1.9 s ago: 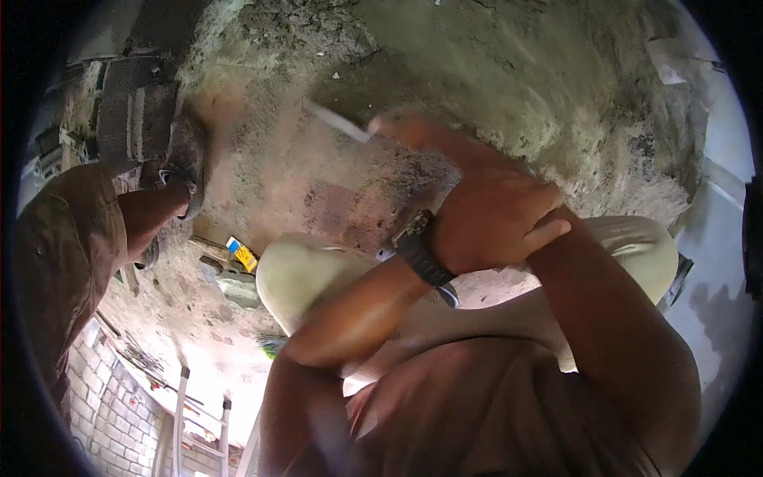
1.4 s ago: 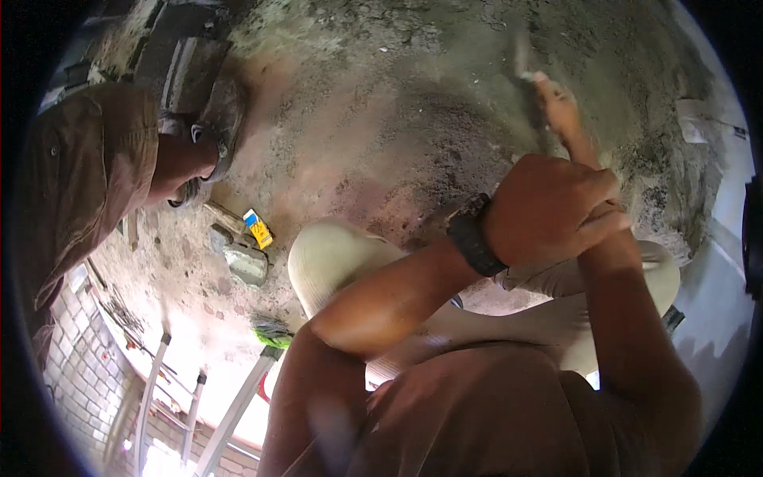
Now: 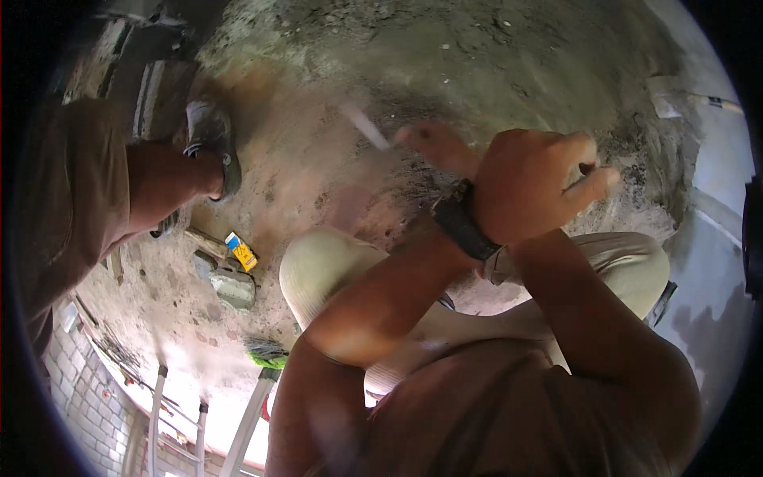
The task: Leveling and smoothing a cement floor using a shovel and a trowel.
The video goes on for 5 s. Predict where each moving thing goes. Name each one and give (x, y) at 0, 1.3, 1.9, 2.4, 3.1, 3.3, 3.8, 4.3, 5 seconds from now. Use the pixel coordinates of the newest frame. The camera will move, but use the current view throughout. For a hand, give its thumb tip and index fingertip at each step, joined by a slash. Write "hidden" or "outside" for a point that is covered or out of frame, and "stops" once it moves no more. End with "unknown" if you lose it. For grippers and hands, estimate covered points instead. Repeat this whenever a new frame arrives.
metal trowel with yellow-tipped handle: (370, 129) (372, 218) (430, 157) (479, 109) (467, 115) (357, 223) (434, 112) (464, 112) (500, 114)
left hand: (605, 179)/(577, 166) (599, 218)/(578, 205) (605, 221)/(584, 208) (605, 209)/(582, 195) (602, 206)/(578, 195) (606, 205)/(583, 195) (602, 201)/(579, 191) (575, 145)/(563, 136) (396, 6)/(416, 22)
right hand: (405, 129)/(416, 132) (426, 218)/(436, 208) (461, 176)/(462, 171) (496, 125)/(496, 125) (481, 125)/(481, 134) (382, 208)/(388, 201) (458, 122)/(450, 121) (456, 77)/(468, 76) (521, 134)/(524, 133)

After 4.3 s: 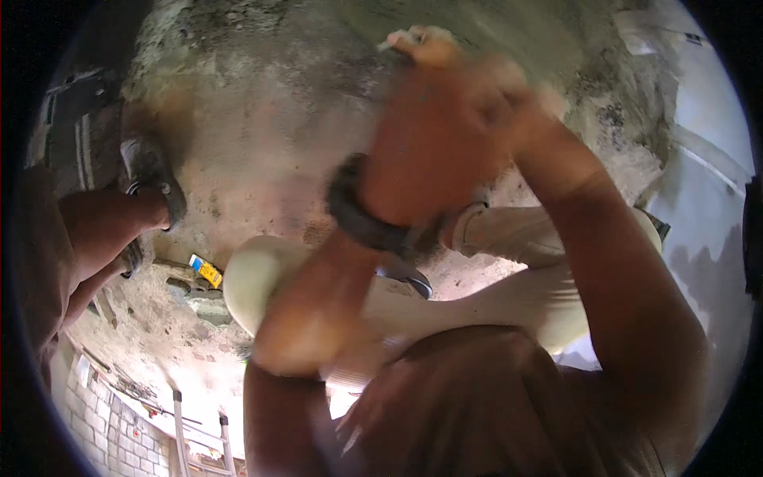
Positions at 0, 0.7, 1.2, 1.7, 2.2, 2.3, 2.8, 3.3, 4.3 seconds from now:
metal trowel with yellow-tipped handle: (408, 75) (453, 71) (480, 80) (562, 67) (305, 130) (288, 129) outside (290, 36) (433, 53)
left hand: (530, 100)/(512, 90) outside outside (453, 81)/(420, 91) (187, 111)/(220, 113) (184, 123)/(214, 124) (178, 142)/(211, 143) (176, 156)/(208, 153) (224, 103)/(256, 110)
right hand: (391, 38)/(411, 34) (478, 91)/(485, 88) (515, 89)/(524, 84) (618, 71)/(616, 61) (343, 113)/(354, 95) (323, 114)/(336, 99) outside/(421, 18) (318, 33)/(318, 39) (465, 52)/(472, 56)

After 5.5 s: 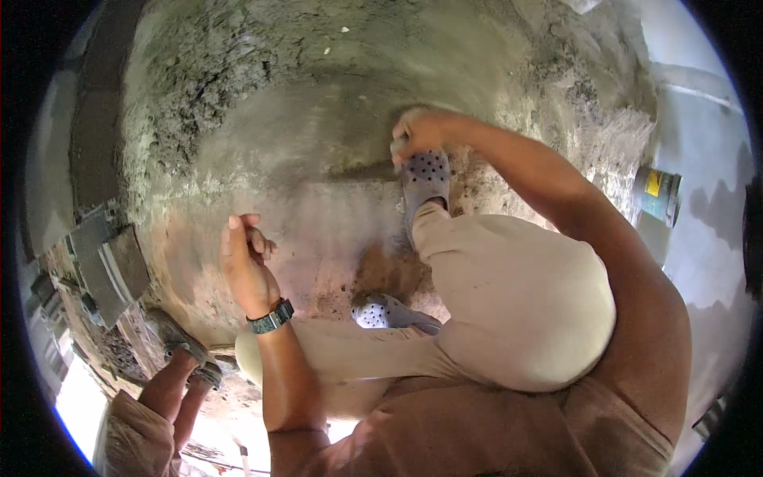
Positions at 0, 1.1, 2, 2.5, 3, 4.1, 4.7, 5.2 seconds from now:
metal trowel with yellow-tipped handle: (372, 172) (559, 187) (483, 59) (514, 48) (526, 45) (489, 53) outside (452, 33)
left hand: (232, 217)/(255, 218) (235, 226)/(254, 226) (255, 197)/(267, 202) (242, 222)/(256, 225) (274, 188)/(284, 195) (264, 198)/(276, 204) (239, 227)/(254, 228) (231, 242)/(250, 239)
right hand: (398, 154)/(403, 140) (525, 176)/(525, 179) (462, 85)/(467, 88) (482, 60)/(482, 67) (506, 65)/(505, 64) (476, 65)/(474, 69) outside (454, 52)/(446, 61)

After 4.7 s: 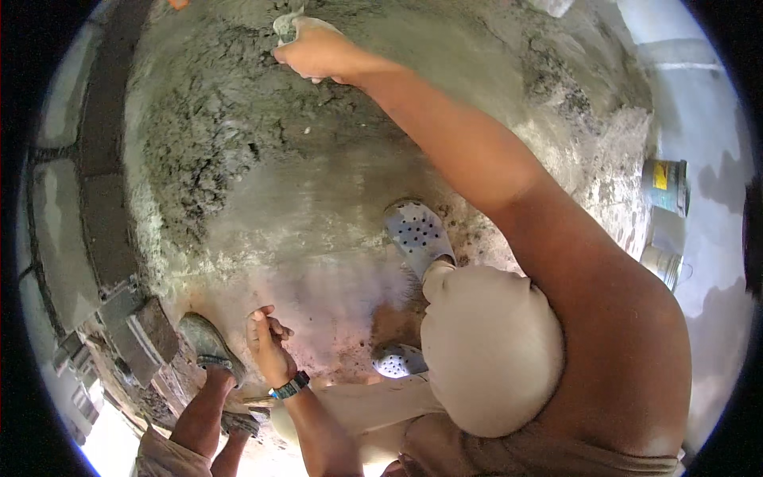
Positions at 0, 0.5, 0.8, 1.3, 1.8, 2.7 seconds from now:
metal trowel with yellow-tipped handle: (286, 25) (434, 83) (380, 146) (316, 36) (342, 84) (300, 16)
left hand: (255, 310)/(270, 307) (251, 324)/(267, 318) (251, 329)/(266, 323) (252, 322)/(267, 318) (256, 322)/(270, 318) (251, 327)/(266, 323)
right hand: (289, 53)/(296, 45) (438, 104)/(433, 114) (380, 152)/(383, 164) (305, 51)/(308, 63) (386, 109)/(399, 92) (289, 26)/(304, 8)

